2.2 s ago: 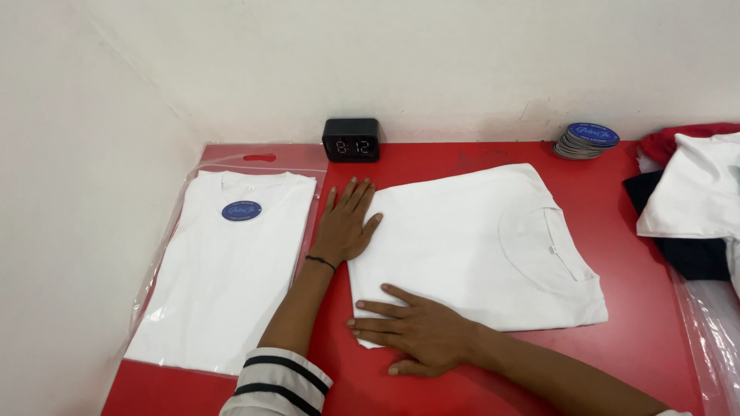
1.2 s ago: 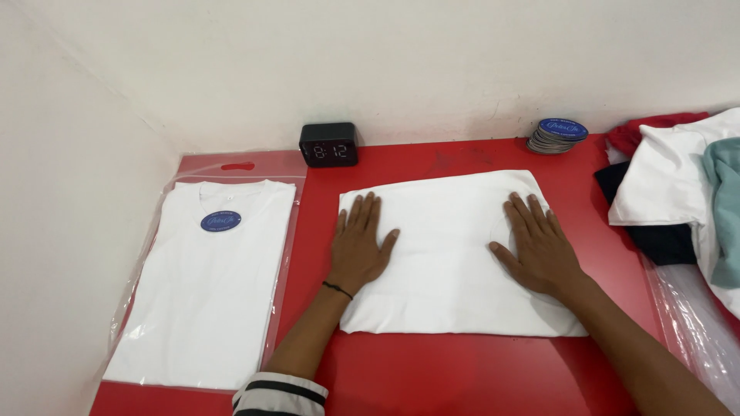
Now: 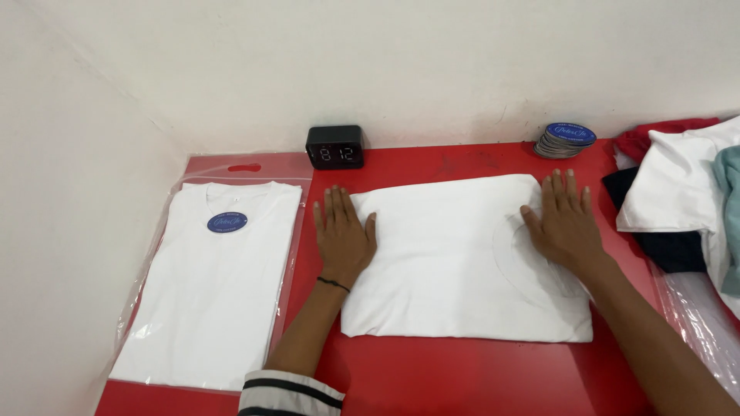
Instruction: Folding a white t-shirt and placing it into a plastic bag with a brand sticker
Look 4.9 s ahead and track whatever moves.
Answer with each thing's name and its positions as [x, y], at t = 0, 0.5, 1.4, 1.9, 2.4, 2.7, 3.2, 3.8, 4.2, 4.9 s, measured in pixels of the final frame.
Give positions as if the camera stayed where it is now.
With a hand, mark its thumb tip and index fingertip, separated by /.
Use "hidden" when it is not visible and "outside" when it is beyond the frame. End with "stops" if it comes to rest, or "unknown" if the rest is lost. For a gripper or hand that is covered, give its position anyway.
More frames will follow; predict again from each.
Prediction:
white t-shirt: [460, 259] [460, 259] [460, 259] [460, 259] [458, 258] [459, 256] [464, 268] [462, 277] stops
left hand: [373, 215]/[343, 190] [421, 285]/[408, 244] [431, 245]/[412, 208] [360, 218]/[346, 195] [360, 204]/[358, 190] [361, 201]/[357, 192] [351, 249]/[348, 243] [348, 309]/[347, 306] [402, 274]/[410, 262] [425, 295]/[393, 245]
right hand: [523, 209]/[546, 182] [482, 295]/[484, 252] [449, 246]/[453, 209] [508, 205]/[510, 180] [513, 196]/[508, 176] [519, 200]/[514, 182] [577, 255]/[569, 249] [580, 310]/[565, 299] [513, 284]/[505, 260] [521, 290]/[534, 247]

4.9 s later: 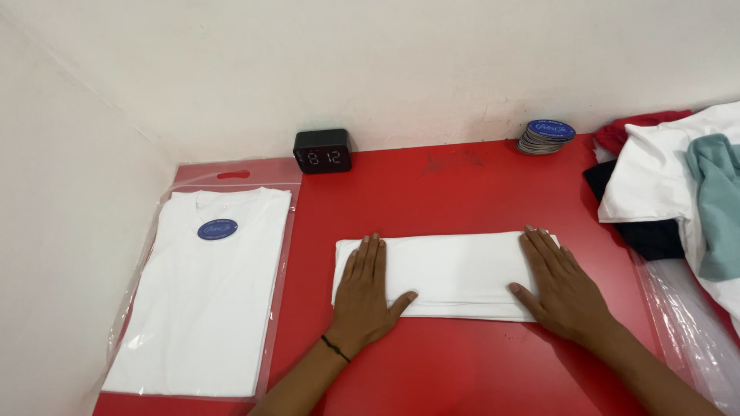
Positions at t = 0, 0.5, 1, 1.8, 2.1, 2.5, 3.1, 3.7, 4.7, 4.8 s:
white t-shirt: [451, 275] [451, 275] [449, 272] [453, 247] [455, 249] [455, 249] [458, 250] [460, 243] [463, 229] [463, 229]
left hand: [417, 293]/[383, 245] [398, 317]/[401, 272] [405, 322]/[403, 273] [360, 227]/[354, 207] [442, 256]/[440, 225] [399, 256]/[373, 221] [380, 245]/[373, 220] [384, 224]/[377, 209] [410, 259]/[413, 229] [412, 254]/[412, 230]
right hand: [511, 284]/[522, 241] [518, 324]/[511, 283] [548, 295]/[530, 267] [535, 197]/[535, 181] [457, 259]/[454, 227] [503, 255]/[511, 217] [519, 236]/[518, 199] [521, 228]/[535, 225] [527, 247]/[519, 230] [531, 248]/[524, 232]

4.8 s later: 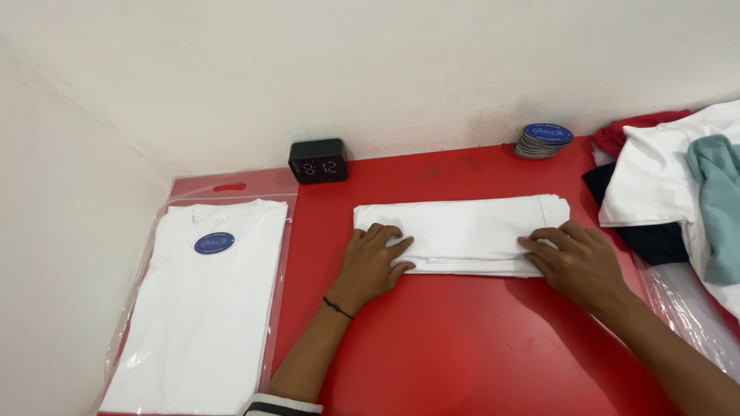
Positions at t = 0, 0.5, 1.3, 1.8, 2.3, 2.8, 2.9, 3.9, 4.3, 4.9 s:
bunch of white, teal and dark clothes: [679, 196] [679, 196] [679, 196] [679, 196] [679, 196] [679, 196] [679, 196] outside outside outside
left hand: [410, 264]/[409, 239] [392, 244]/[399, 237] [375, 279]/[390, 282] [459, 237]/[464, 208] [431, 242]/[404, 208] [414, 231]/[383, 201] [414, 225]/[382, 197] [616, 275]/[620, 270] [636, 273]/[683, 252] [630, 251]/[636, 265]
right hand: [530, 255]/[523, 239] [542, 245]/[536, 232] [521, 239]/[527, 220] [494, 234]/[492, 206] [497, 236]/[513, 202] [518, 225]/[531, 191] [516, 219]/[531, 186] [728, 233]/[734, 211] outside outside

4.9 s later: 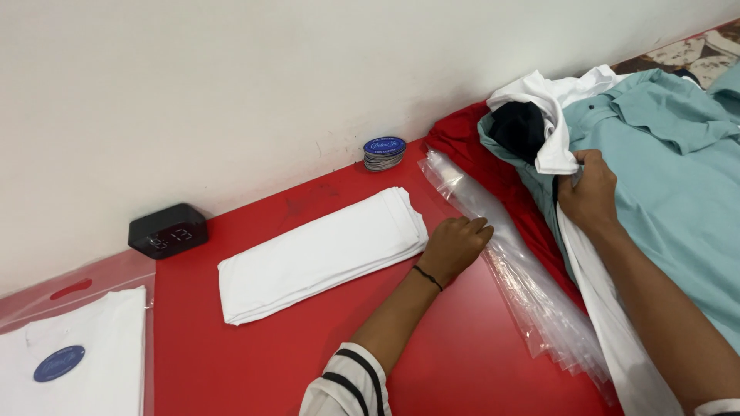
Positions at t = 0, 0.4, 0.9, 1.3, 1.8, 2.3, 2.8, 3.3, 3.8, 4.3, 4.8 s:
white t-shirt: [321, 255] [321, 255] [321, 255] [321, 255] [321, 255] [321, 255] [321, 255] [321, 255] [321, 255] [388, 280] [398, 272]
clear plastic zip bag: [520, 272] [513, 278] [467, 311] [343, 348] [326, 350] [225, 329] [168, 392] [171, 377] [156, 374] [156, 370] [162, 367]
bunch of white, teal and dark clothes: [636, 196] [624, 200] [568, 194] [431, 201] stops
left hand: [470, 230]/[475, 242] [457, 245]/[463, 252] [370, 282]/[384, 280] [241, 308]/[256, 307] [235, 369]/[228, 330] [103, 293]/[116, 272] [246, 301]/[232, 316] [203, 320]/[198, 325] [198, 337]/[197, 341] [204, 330]/[196, 341] [220, 329]/[215, 333]
right hand: [565, 172]/[573, 159] [562, 176]/[570, 164] [530, 189]/[526, 167] [386, 229]/[376, 201] [374, 231]/[372, 215] [318, 311]/[308, 285] [269, 353]/[251, 329] [306, 325]/[295, 306] [288, 289]/[293, 275] [342, 313]/[356, 273] [337, 267]/[328, 250]

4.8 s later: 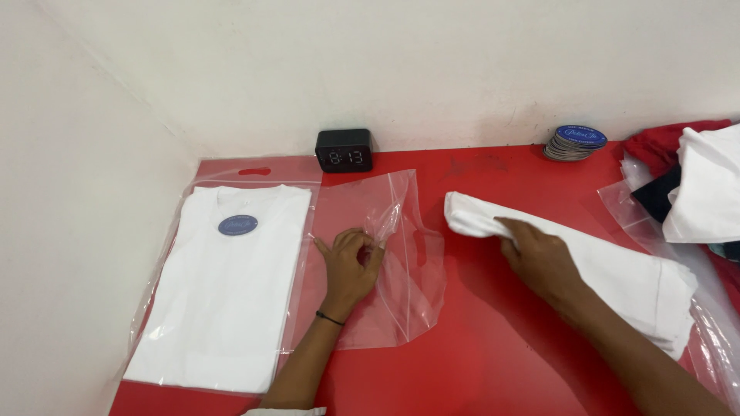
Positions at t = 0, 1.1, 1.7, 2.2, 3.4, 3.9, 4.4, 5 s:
white t-shirt: [572, 266] [522, 264] [478, 261] [473, 269] [470, 308] [457, 312] [440, 305] [439, 306]
clear plastic zip bag: [327, 261] [332, 262] [329, 260] [336, 259] [344, 266] [343, 269] [350, 270] [351, 270]
left hand: [379, 250]/[374, 251] [390, 245]/[391, 245] [396, 246]/[401, 230] [419, 259]/[429, 251] [411, 284]/[407, 244] [409, 282]/[402, 243] [416, 282]/[408, 245] [414, 283]/[407, 245]
right hand: [504, 237]/[501, 218] [502, 245]/[505, 211] [456, 224]/[457, 215] [456, 229]/[452, 222] [460, 281]/[447, 274] [446, 279]/[442, 268] [426, 273]/[419, 262] [464, 294]/[453, 268]

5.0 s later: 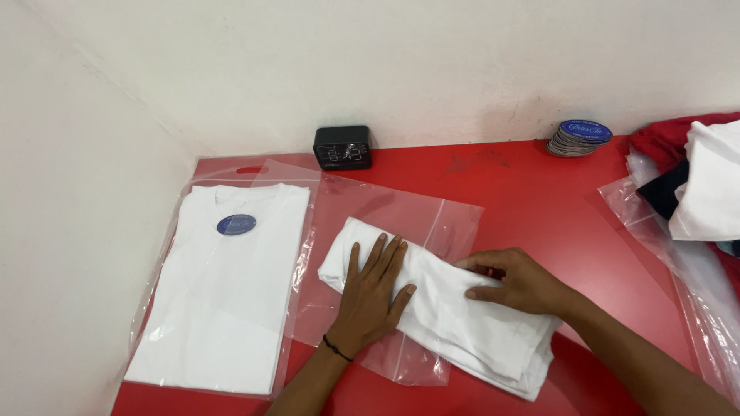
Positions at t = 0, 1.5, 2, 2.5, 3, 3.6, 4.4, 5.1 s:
white t-shirt: [439, 306] [416, 307] [422, 321] [449, 314] [428, 304] [401, 302] [393, 298] [388, 300]
clear plastic zip bag: [349, 270] [380, 284] [402, 294] [437, 291] [430, 289] [434, 293] stops
left hand: [414, 283]/[406, 244] [421, 299]/[410, 255] [427, 308]/[428, 269] [406, 295]/[394, 249] [406, 292]/[393, 249] [402, 288]/[386, 244] [396, 282]/[381, 248] [382, 271]/[378, 241]
right hand: [464, 294]/[453, 267] [454, 294]/[458, 283] [451, 311]/[448, 290] [483, 299]/[472, 272] [464, 299]/[466, 269] [443, 295]/[446, 273] [439, 307]/[433, 265] [442, 345]/[416, 306]

